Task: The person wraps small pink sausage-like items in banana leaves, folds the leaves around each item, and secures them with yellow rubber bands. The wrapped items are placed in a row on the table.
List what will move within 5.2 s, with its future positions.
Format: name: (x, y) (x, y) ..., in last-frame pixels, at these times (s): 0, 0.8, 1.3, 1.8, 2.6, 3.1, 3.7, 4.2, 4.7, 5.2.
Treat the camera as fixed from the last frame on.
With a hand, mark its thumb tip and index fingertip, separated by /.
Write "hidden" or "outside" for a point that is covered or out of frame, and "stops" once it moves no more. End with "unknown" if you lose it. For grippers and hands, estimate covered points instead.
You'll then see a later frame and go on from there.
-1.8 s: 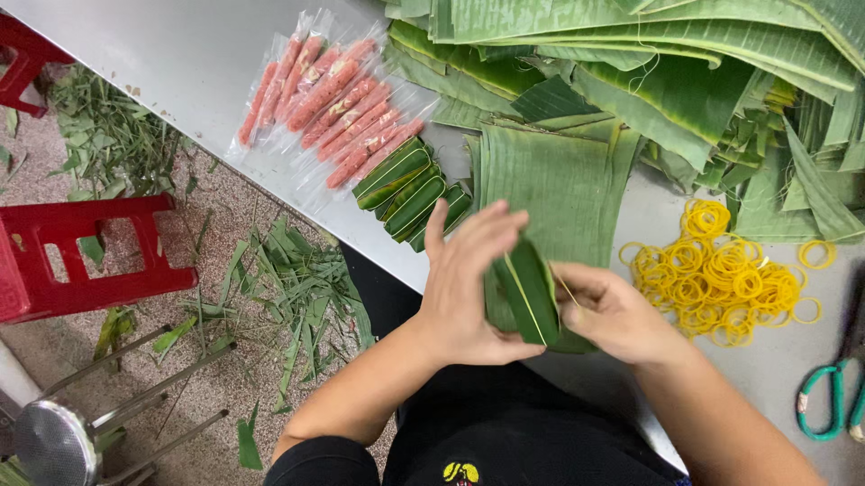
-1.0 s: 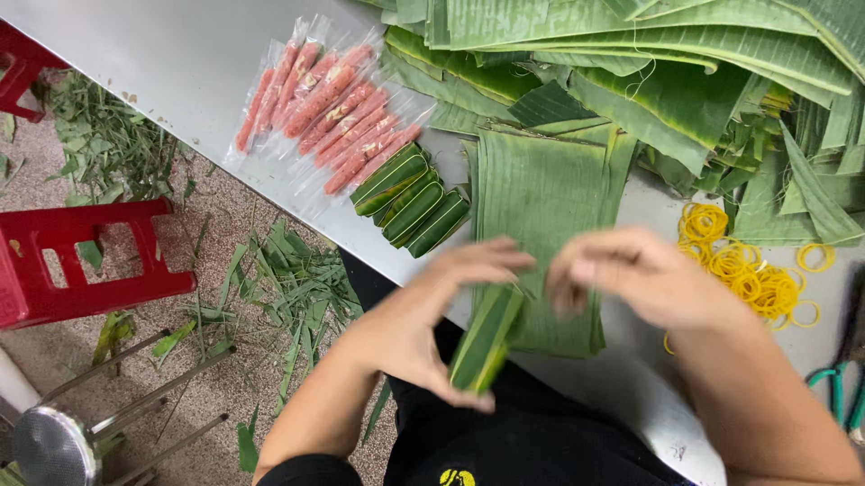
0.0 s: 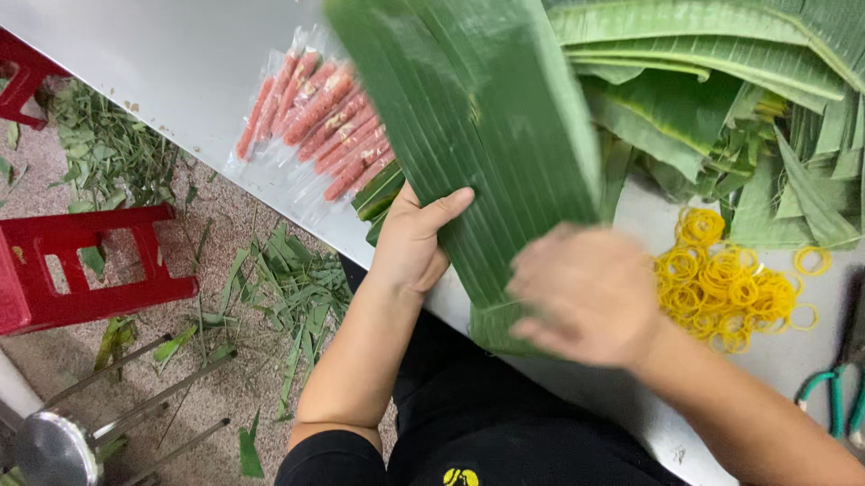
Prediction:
large dark green banana leaf: (480, 135) (473, 169) (320, 159) (304, 138) (328, 146) (383, 191) (564, 233) (531, 318) (543, 265) (540, 241)
dark green banana leaf strip: hidden hidden hidden hidden hidden (527, 55) (698, 45) stops
left hand: (460, 191)/(466, 154) (478, 234)/(492, 214) (348, 177)/(373, 165) (400, 165)/(398, 149) (375, 163)/(377, 142) (423, 202)/(431, 184) (535, 279)/(545, 254) (554, 291)/(565, 280) (486, 267)/(479, 233) (348, 115)/(333, 99)
right hand: (520, 295)/(529, 261) (573, 259)/(588, 255) (717, 191)/(719, 217) (534, 327)/(580, 344) (561, 333)/(564, 291) (627, 110)/(641, 106) (592, 197)/(587, 187) (541, 326)/(552, 279) (580, 280)/(578, 261) (521, 330)/(508, 296)

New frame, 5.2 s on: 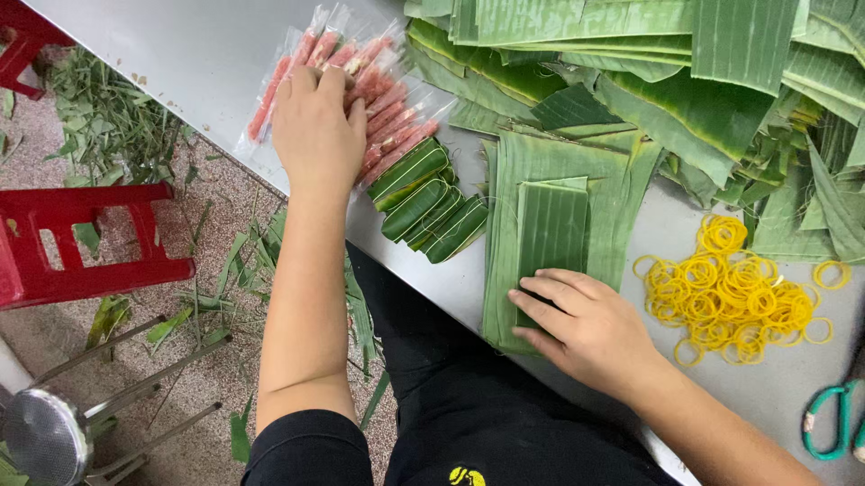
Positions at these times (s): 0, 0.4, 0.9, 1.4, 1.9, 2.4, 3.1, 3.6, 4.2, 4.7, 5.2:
large dark green banana leaf: (551, 243) (556, 237) (562, 244) (555, 239) (548, 224) (547, 215) (547, 257) (552, 247) (552, 227) hidden hidden
pink sausage in plastic: (326, 81) (467, 226) (545, 287) (554, 280) (535, 256) (518, 234) (517, 272) hidden hidden hidden hidden
banana leaf wrapper with yellow edge: (561, 162) (561, 162) (561, 162) (561, 162) (561, 162) (555, 270) (553, 302) (542, 278) (548, 240) (556, 211) (555, 197)
left hand: (360, 104)/(345, 87) (462, 238)/(469, 190) (497, 275)/(521, 276) (528, 327)/(532, 283) (535, 288)/(543, 256) (532, 348)/(542, 326) (536, 345)/(546, 319) (535, 257)/(532, 244) (543, 238)/(544, 219) (539, 220)/(537, 202) (540, 217)/(549, 186)
right hand: (528, 333)/(517, 297) (569, 287)/(543, 257) (593, 293)/(587, 315) (566, 321)/(572, 287) (565, 289)/(562, 258) (579, 267)/(562, 230) (576, 346)/(558, 270) (560, 290)/(560, 253) (560, 264)/(557, 231) (560, 229)/(565, 200) (561, 219)/(569, 185)

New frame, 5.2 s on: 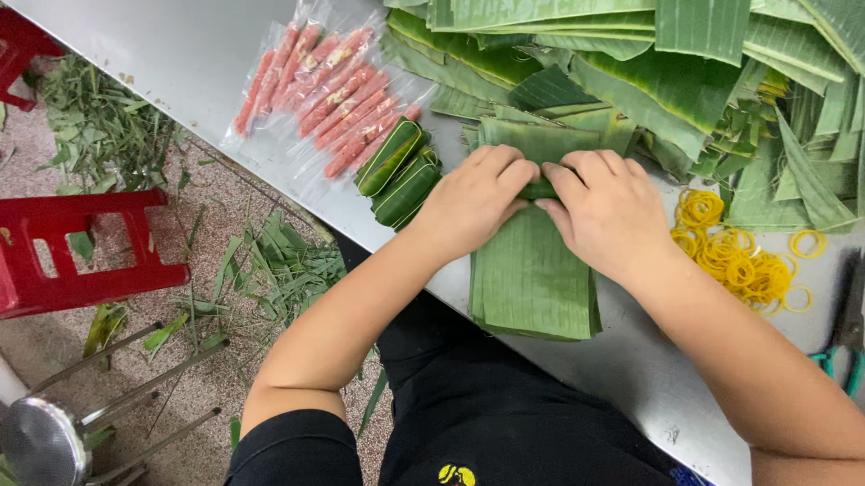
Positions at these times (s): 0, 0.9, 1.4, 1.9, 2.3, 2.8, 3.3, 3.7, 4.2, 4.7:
banana leaf wrapper with yellow edge: (538, 188) (534, 195) (530, 274) (560, 296) (551, 315) (549, 311) (565, 319) (558, 309) (549, 301) (506, 249)
yellow rubber band: hidden hidden hidden hidden hidden hidden hidden hidden (571, 278) (512, 283)
left hand: (523, 208)/(530, 177) (531, 218)/(531, 165) (526, 283)/(534, 254) (536, 358)/(543, 222) (539, 344)/(556, 269) (539, 343)/(566, 298) (529, 332)/(571, 283) (551, 363)/(552, 257) (539, 371)/(560, 243) (520, 310)/(498, 190)
right hand: (545, 210)/(550, 176) (554, 219)/(560, 161) (543, 332)/(526, 265) (560, 355)/(559, 263) (534, 354)/(529, 301) (535, 359)/(533, 319) (578, 309)/(560, 295) (618, 259)/(615, 239) (589, 290)/(593, 277) (543, 346)/(545, 341)

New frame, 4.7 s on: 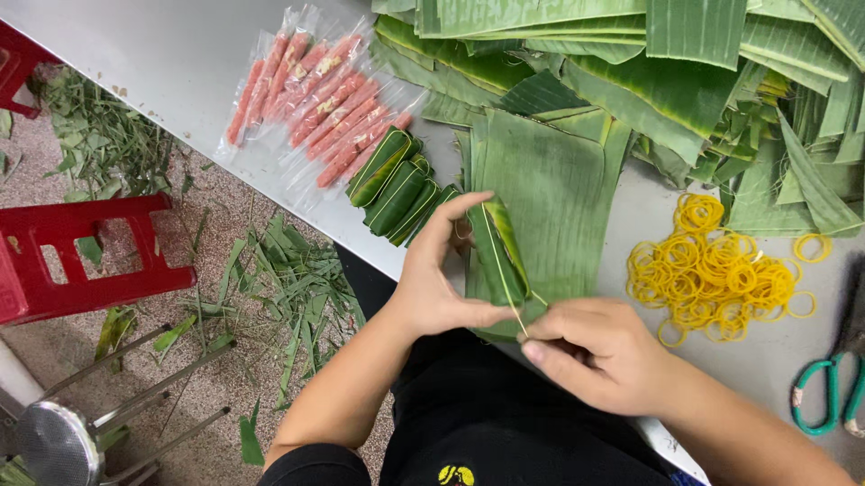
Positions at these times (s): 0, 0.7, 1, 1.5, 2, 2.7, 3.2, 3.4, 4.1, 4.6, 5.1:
banana leaf wrapper with yellow edge: (499, 254) (509, 287) (533, 279) (522, 339) (360, 148) (299, 138) (299, 138) (299, 138) (299, 138) (299, 138) (325, 140)
yellow rubber band: (508, 286) (576, 241) (568, 301) (557, 346) hidden hidden hidden hidden hidden hidden hidden
dark green banana leaf strip: (695, 31) (695, 31) (695, 31) (695, 31) (676, 20) (440, 166) (549, 254) (542, 310) (545, 315) (664, 137) (547, 172)
pale green banana leaf strip: hidden hidden hidden hidden hidden (655, 6) (595, 169) (565, 321) (547, 322) (672, 157) (542, 226)
left hand: (516, 313)/(492, 193) (550, 318)/(478, 246) (554, 331)/(518, 224) (508, 402)/(545, 279) (416, 271)/(438, 210) (439, 233)/(452, 151) (528, 280)/(564, 266) (516, 231)/(558, 257) (543, 311)/(535, 299) (211, 247)/(186, 270) (339, 159)/(311, 136)
right hand: (540, 349)/(542, 344) (599, 274)/(556, 230) (555, 313)/(530, 280) (562, 302)/(542, 314) (702, 76)/(709, 17) (660, 66)/(668, 3) (596, 232)/(608, 197) (561, 307)/(545, 266) (569, 301)/(552, 279) (625, 248)/(617, 233) (527, 288)/(504, 266)

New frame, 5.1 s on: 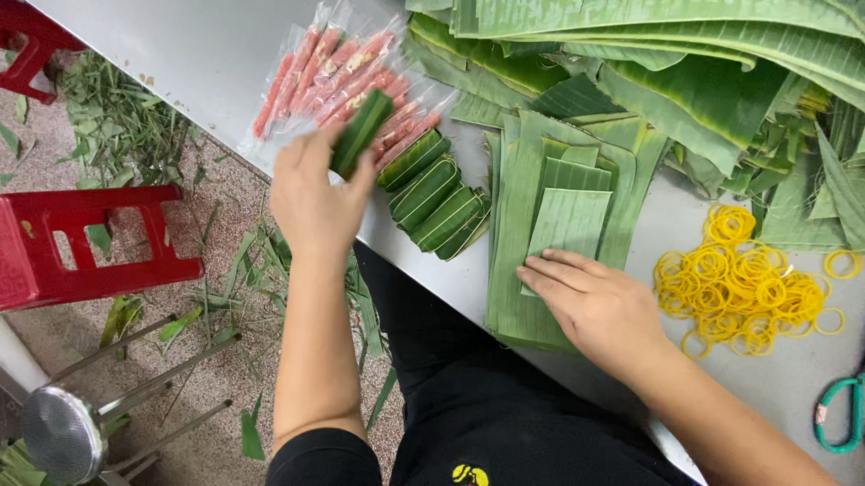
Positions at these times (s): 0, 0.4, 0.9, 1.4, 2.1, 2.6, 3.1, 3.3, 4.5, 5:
banana leaf wrapper with yellow edge: (361, 132) (419, 161) stops
dark green banana leaf strip: (576, 178) (577, 176) (577, 176) (577, 176) (578, 176) (578, 175) (568, 192) (556, 217) hidden hidden
pale green banana leaf strip: (568, 232) (568, 231) (568, 231) (568, 231) (570, 234) (573, 226) (567, 230) (552, 254) (561, 230) hidden
pink sausage in plastic: (272, 94) (272, 94) (283, 76) (479, 246) (561, 266) hidden hidden hidden hidden hidden
banana leaf wrapper with yellow edge: (541, 313) (541, 313) (541, 313) (541, 313) (541, 313) (541, 313) (580, 301) (566, 305) (569, 241) (565, 217)
left hand: (367, 153)/(341, 128) (378, 162)/(373, 147) (286, 93)/(268, 83) (464, 256)/(467, 238) (534, 293)/(536, 267) (550, 271)/(551, 250) (537, 321)/(539, 298) (523, 342)/(524, 328) (551, 251)/(555, 223) (529, 216)/(545, 174)
right hand: (547, 293)/(525, 270) (548, 294)/(526, 272) (547, 297)/(525, 272) (571, 287)/(548, 256) (574, 290)/(584, 273) (573, 278)/(576, 253) (581, 272)/(575, 243) (564, 292)/(557, 263) (569, 266)/(568, 239) (579, 228)/(572, 194)

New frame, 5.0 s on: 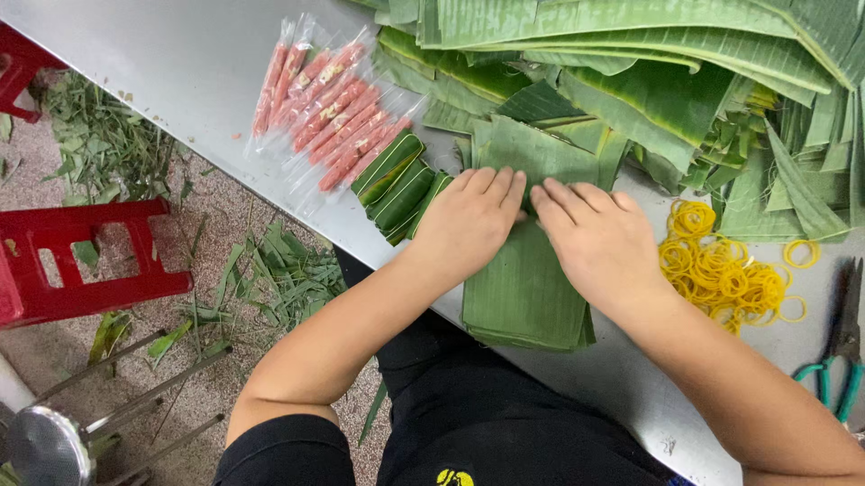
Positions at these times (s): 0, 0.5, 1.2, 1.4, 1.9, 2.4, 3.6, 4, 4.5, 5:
banana leaf wrapper with yellow edge: (528, 213) (553, 220) (510, 261) (521, 254) (533, 303) (555, 320) (571, 323) (567, 313) (573, 317) (566, 336)
yellow rubber band: hidden hidden hidden hidden hidden hidden hidden hidden (723, 245) (589, 288)
left hand: (503, 215)/(515, 173) (530, 242)/(531, 186) (528, 281)/(518, 223) (542, 292)/(532, 211) (536, 357)/(530, 257) (538, 341)/(569, 305) (561, 379)/(559, 267) (568, 376)/(566, 253) (567, 384)/(568, 262) (545, 390)/(560, 275)
right hand: (551, 225)/(542, 192) (557, 246)/(569, 179) (529, 318)/(521, 276) (525, 316)/(523, 276) (541, 353)/(540, 274) (540, 342)/(536, 320) (682, 232)/(693, 227) (754, 255)/(758, 251) (723, 249)/(728, 243) (595, 306)/(587, 303)

